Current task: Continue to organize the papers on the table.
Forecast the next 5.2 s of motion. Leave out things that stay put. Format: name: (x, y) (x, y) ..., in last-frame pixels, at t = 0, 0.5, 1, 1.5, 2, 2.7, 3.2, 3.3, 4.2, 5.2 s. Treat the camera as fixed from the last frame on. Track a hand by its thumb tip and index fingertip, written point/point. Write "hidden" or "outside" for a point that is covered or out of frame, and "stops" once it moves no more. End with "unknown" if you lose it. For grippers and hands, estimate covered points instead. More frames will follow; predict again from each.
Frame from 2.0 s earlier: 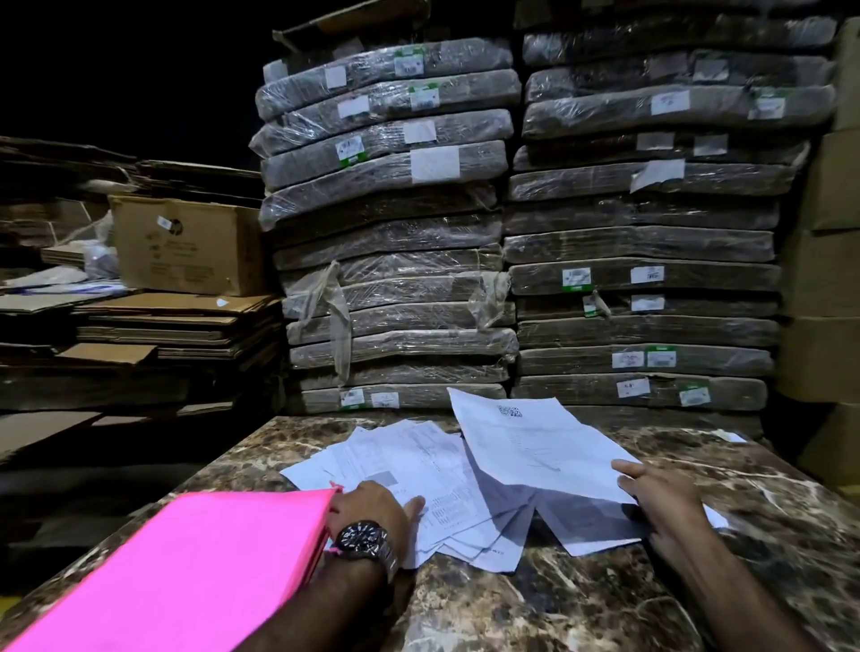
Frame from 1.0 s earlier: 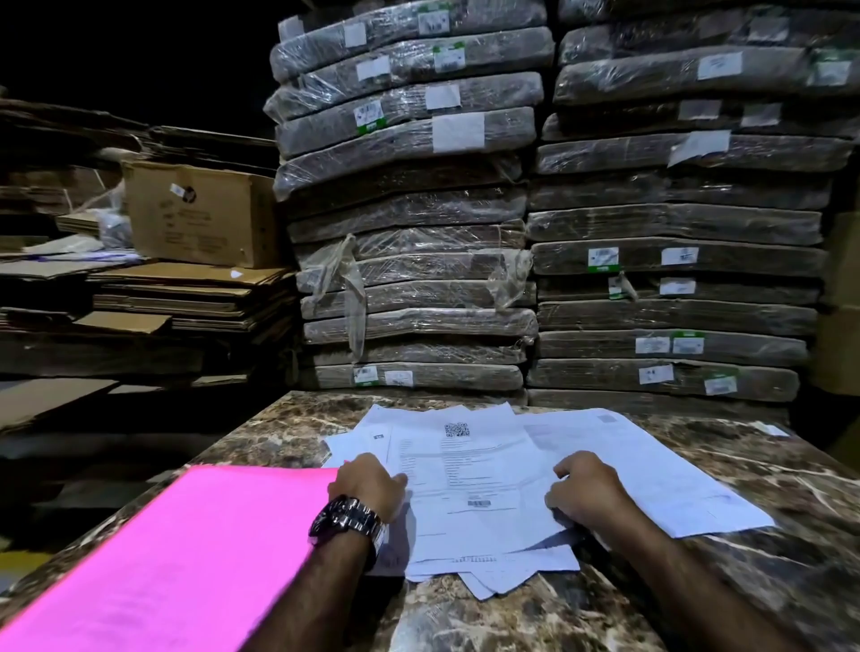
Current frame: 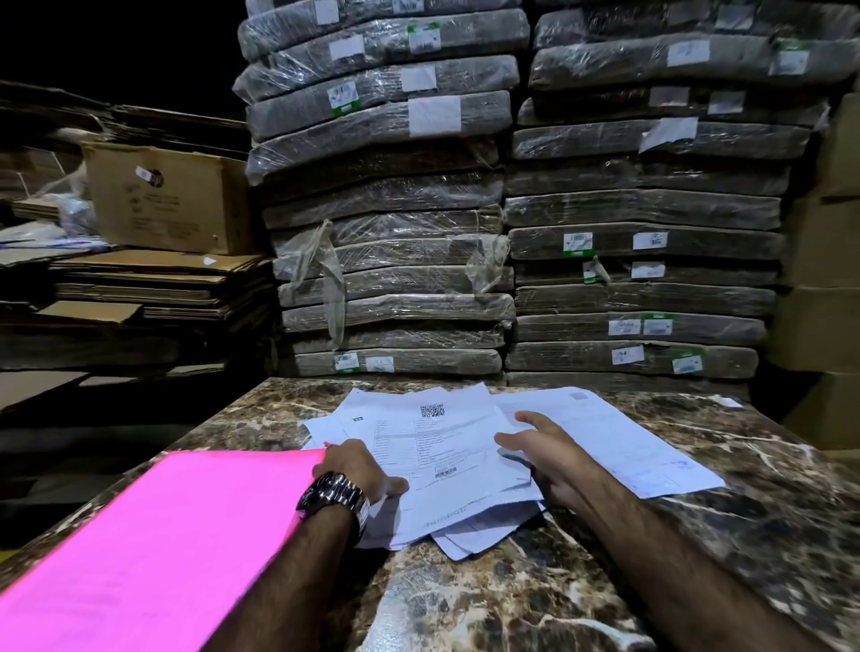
stack of printed papers: (443, 464) (477, 420) (466, 451) (453, 465) (457, 463) (486, 477) (500, 497) (499, 498) (502, 447) (518, 475)
left hand: (408, 485)/(362, 473) (392, 422)/(373, 468) (421, 464)/(397, 469) (406, 477)/(390, 477) (411, 479)/(391, 479) (414, 445)/(386, 473) (441, 469)/(423, 478) (444, 474)/(427, 475) (442, 453)/(451, 452) (456, 478)/(463, 452)
right hand: (493, 436)/(505, 417) (537, 434)/(530, 414) (522, 431)/(509, 409) (498, 438)/(520, 432) (486, 417)/(508, 418) (544, 464)/(538, 466) (559, 486)/(562, 484) (556, 486)/(560, 480) (605, 411)/(585, 437) (573, 456)/(578, 464)

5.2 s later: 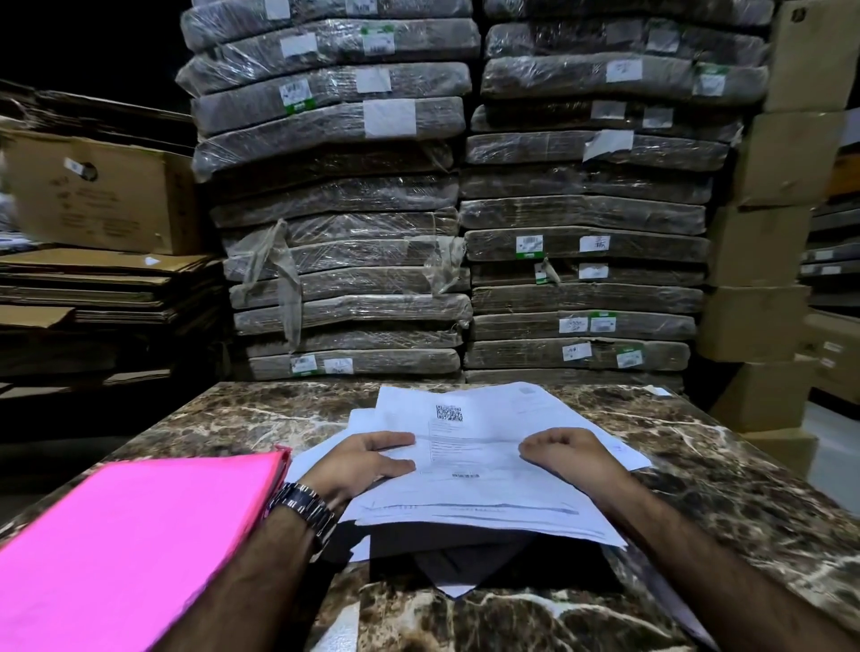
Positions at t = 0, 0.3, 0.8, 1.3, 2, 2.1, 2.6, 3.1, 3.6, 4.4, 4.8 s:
stack of printed papers: (468, 467) (470, 458) (481, 483) (504, 462) (482, 471) (481, 455) (480, 380) (482, 408) (525, 392) (477, 462) (460, 473)
left hand: (409, 473)/(416, 447) (413, 464)/(420, 439) (428, 473)/(435, 436) (426, 438)/(414, 426) (423, 453)/(429, 426) (422, 440)/(422, 411) (420, 386)/(402, 352) (436, 420)/(417, 385) (395, 415)/(398, 418) (366, 487)/(355, 485) (405, 490)/(366, 490)
right hand: (518, 446)/(523, 453) (526, 428)/(523, 423) (527, 452)/(517, 445) (550, 454)/(539, 437) (526, 439)/(520, 422) (525, 429)/(521, 413) (537, 386)/(536, 365) (520, 424)/(520, 413) (564, 413)/(559, 394) (516, 460)/(508, 448) (488, 458)/(497, 451)

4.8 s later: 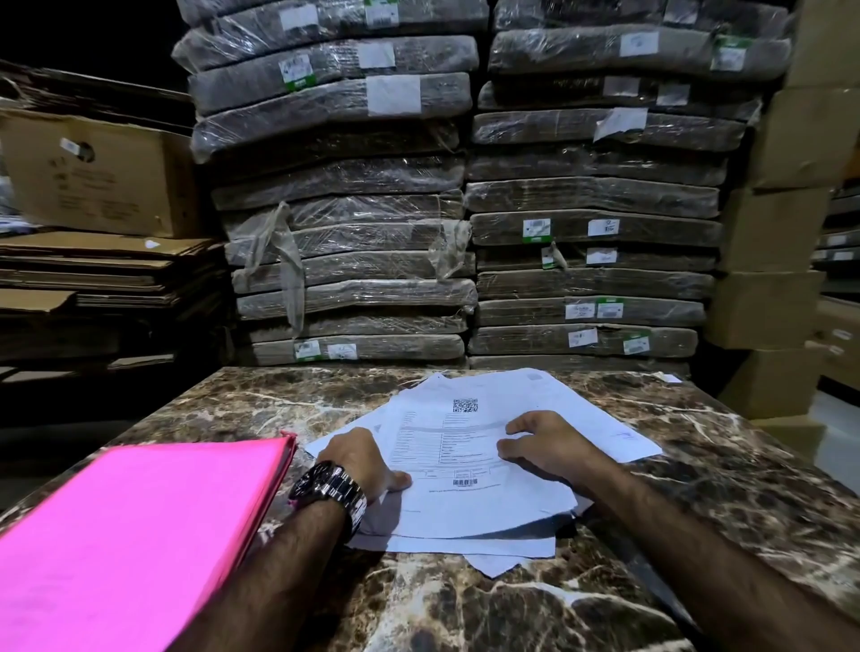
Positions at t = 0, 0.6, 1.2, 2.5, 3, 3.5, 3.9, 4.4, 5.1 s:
stack of printed papers: (468, 460) (467, 462) (465, 463) (471, 437) (508, 422) (527, 415) (532, 412) (518, 454) (478, 494)
white sheet with corner logo: (494, 563) (494, 563) (494, 563) (494, 563) (494, 563) (494, 563) (515, 498) (500, 544) hidden
left hand: (411, 477)/(372, 476) (407, 479)/(373, 479) (404, 459)/(364, 473) (413, 444)/(414, 437) (403, 419)/(408, 420) (424, 439)/(375, 443) (432, 470)/(382, 433) (403, 468)/(394, 416) (418, 468)/(384, 462)
right hand: (496, 445)/(505, 438) (506, 428)/(507, 427) (507, 449)/(497, 433) (516, 433)/(506, 425) (548, 429)/(539, 406) (569, 428)/(563, 407) (573, 422)/(568, 401) (558, 448)/(546, 424) (516, 471)/(516, 429)

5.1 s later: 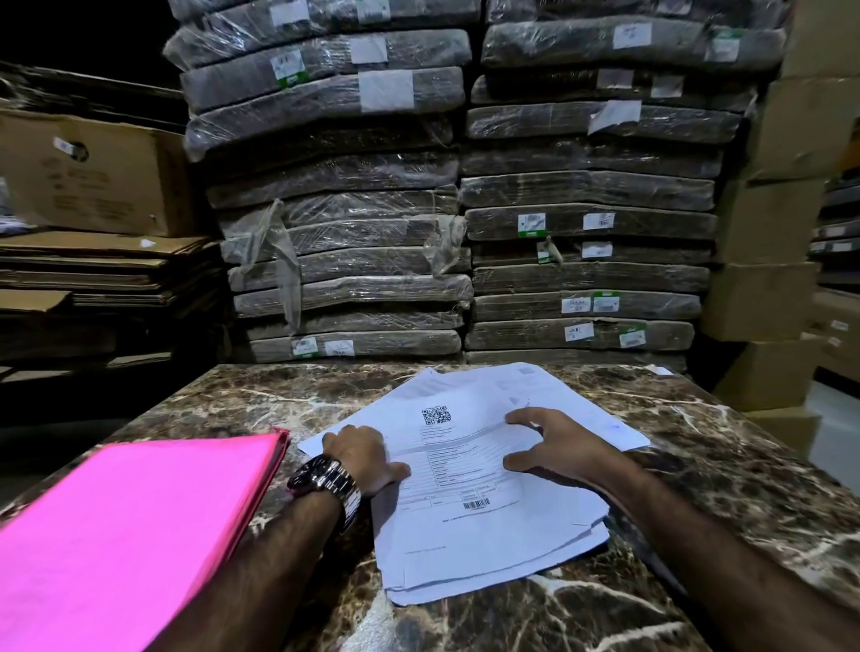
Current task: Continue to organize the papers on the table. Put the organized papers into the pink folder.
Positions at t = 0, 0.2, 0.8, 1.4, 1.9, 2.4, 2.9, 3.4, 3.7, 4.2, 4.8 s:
stack of printed papers: (468, 487) (467, 486) (465, 484) (470, 485) (466, 475) (474, 440) (470, 431) (471, 442) (467, 442) (449, 444) (405, 476)
pink zip folder: (137, 538) (137, 538) (137, 538) (137, 538) (137, 538) (137, 538) (137, 538) (137, 538) (137, 538) (137, 538) (61, 591)
left hand: (409, 461)/(375, 457) (409, 460)/(377, 463) (406, 459)/(377, 463) (407, 460)/(374, 459) (408, 452)/(382, 449) (417, 419)/(411, 386) (418, 409)/(423, 389) (425, 418)/(426, 397) (415, 415)/(421, 387) (399, 431)/(401, 405) (266, 482)/(272, 460)
right hand: (505, 464)/(506, 422) (517, 463)/(545, 439) (496, 441)/(503, 454) (516, 437)/(505, 402) (506, 446)/(490, 425) (518, 419)/(507, 390) (513, 413)/(502, 382) (509, 421)/(497, 397) (508, 418)/(496, 392) (485, 440)/(474, 411) (451, 477)/(439, 447)

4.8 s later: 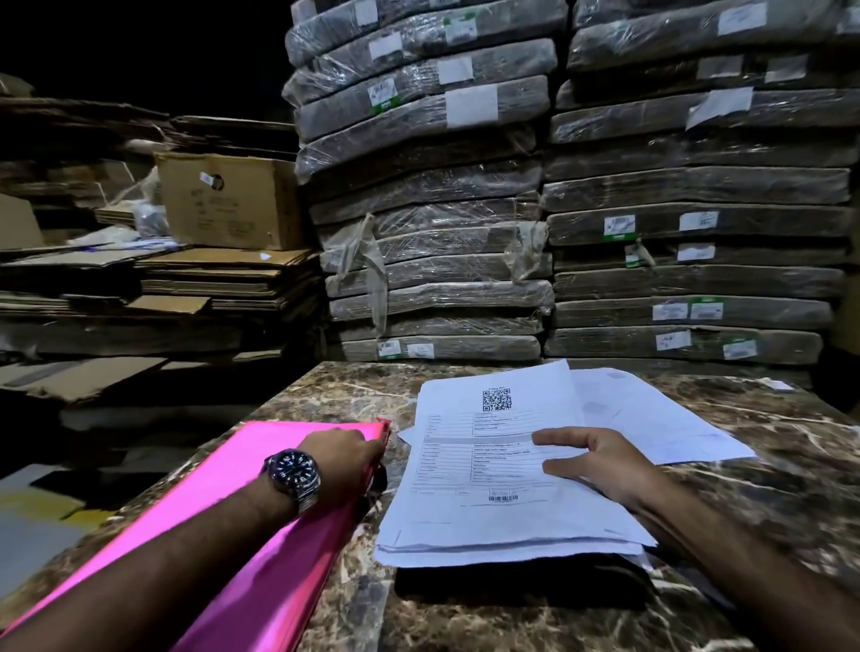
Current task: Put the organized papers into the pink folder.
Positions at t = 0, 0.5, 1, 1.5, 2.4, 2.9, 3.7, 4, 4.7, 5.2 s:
stack of printed papers: (500, 467) (500, 473) (487, 493) (492, 504) (473, 507) (467, 499) (439, 520) (432, 519) (406, 511) (401, 519)
pink zip folder: (242, 524) (254, 516) (254, 524) (294, 513) (301, 492) (300, 490) (285, 496) (283, 499) (268, 519) (267, 520)
left hand: (375, 461)/(379, 444) (386, 443)/(382, 430) (337, 458)/(336, 462) (373, 449)/(393, 420) (343, 564)/(361, 561) (338, 541)/(371, 502) (376, 515)/(370, 503) (358, 509)/(357, 497) (336, 446)/(331, 464) (364, 449)/(351, 475)
right hand: (544, 471)/(532, 443) (543, 473)/(531, 445) (526, 484)/(514, 457) (535, 487)/(519, 462) (522, 503)/(511, 481) (516, 508)/(506, 487) (454, 511)/(446, 494) (454, 513)/(446, 493) (429, 506)/(416, 491) (416, 507)/(404, 491)

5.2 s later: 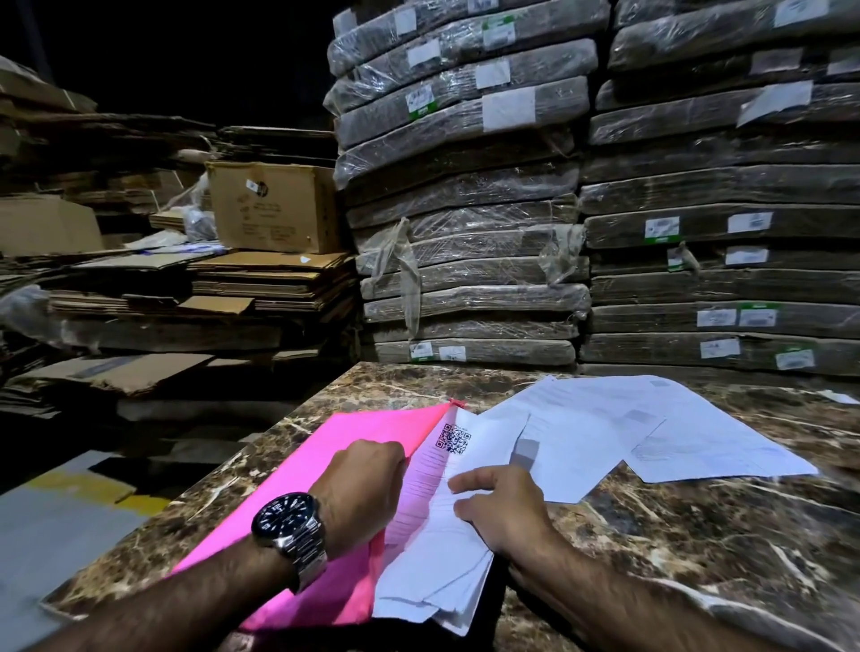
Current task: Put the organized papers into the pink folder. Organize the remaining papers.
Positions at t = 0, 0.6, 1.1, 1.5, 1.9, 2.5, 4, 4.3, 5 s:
stack of printed papers: (443, 518) (432, 497) (452, 507) (468, 529) (494, 530) (431, 547) hidden hidden hidden
pink zip folder: (322, 511) (338, 503) (351, 488) (354, 485) (363, 485) (371, 486) (315, 495) stops
loose white printed sheet: (575, 430) (575, 430) (575, 430) (575, 430) (575, 430) (575, 430) (575, 430) (575, 430) (619, 414)
loose white printed sheet: (709, 434) (709, 434) (709, 434) (709, 434) (709, 434) (709, 434) (709, 434) (709, 434) (682, 432)
left hand: (408, 447)/(397, 472) (408, 455)/(401, 471) (418, 524)/(410, 503) (379, 535)/(384, 520) (407, 524)/(409, 521) (423, 525)/(416, 517) (484, 479)/(473, 464) (565, 500)/(539, 446) (544, 463)/(538, 471)
right hand: (458, 507)/(446, 490) (435, 491)/(418, 473) (454, 490)/(441, 469) (492, 512)/(475, 493) (523, 524)/(511, 500) (455, 469)/(437, 476) (535, 460)/(504, 444) (643, 431)/(617, 405) (703, 453)/(758, 447)

